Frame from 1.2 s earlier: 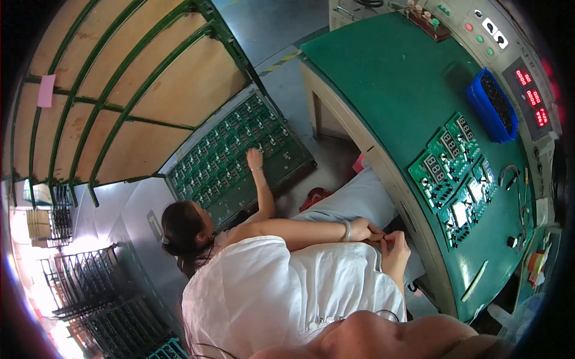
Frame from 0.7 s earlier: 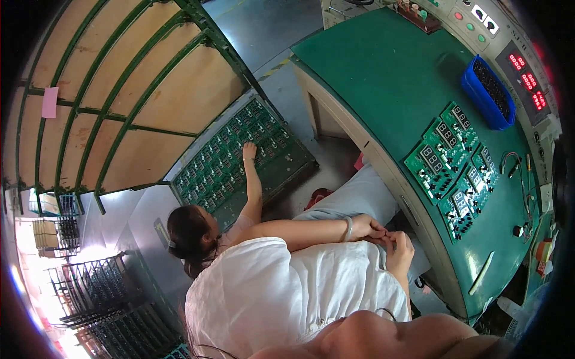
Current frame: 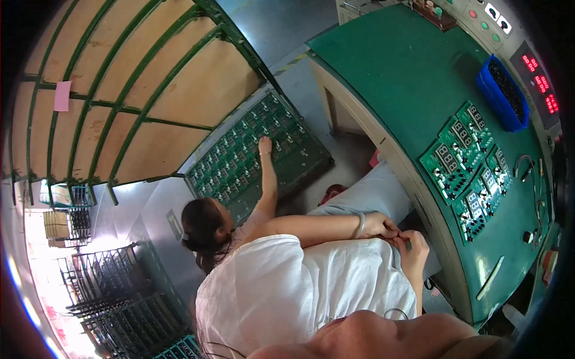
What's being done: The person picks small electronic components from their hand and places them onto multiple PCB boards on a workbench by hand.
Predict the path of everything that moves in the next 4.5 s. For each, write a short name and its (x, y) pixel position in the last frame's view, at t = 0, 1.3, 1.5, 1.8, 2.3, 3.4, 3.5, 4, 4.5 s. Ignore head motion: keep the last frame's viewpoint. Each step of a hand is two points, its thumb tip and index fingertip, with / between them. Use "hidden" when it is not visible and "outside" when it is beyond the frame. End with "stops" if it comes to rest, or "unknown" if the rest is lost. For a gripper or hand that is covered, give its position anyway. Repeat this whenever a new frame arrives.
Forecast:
left hand: (397, 237)/(400, 238) (398, 234)/(400, 236) (400, 234)/(402, 236) (400, 234)/(402, 236) (395, 234)/(398, 235) (391, 226)/(394, 233) stops
right hand: (399, 240)/(405, 237) (399, 239)/(403, 237) (403, 240)/(405, 237) (402, 237)/(403, 234) (402, 238)/(403, 237) (455, 244)/(457, 240) (490, 229)/(494, 227) (498, 197)/(500, 193) (495, 194)/(496, 190)

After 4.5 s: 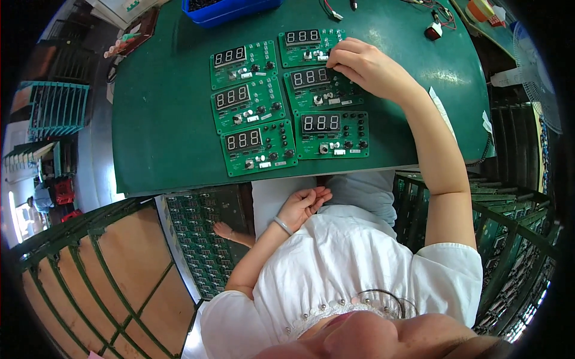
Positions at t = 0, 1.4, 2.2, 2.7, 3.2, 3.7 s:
small black component: (329, 69) (336, 68) (344, 66) (343, 69) (347, 68) (347, 66)
right hand: (338, 68)/(335, 63) (345, 67)/(343, 63) (351, 61)/(352, 60) (356, 71)/(357, 62) (358, 70)/(353, 62) (355, 65)/(353, 60)

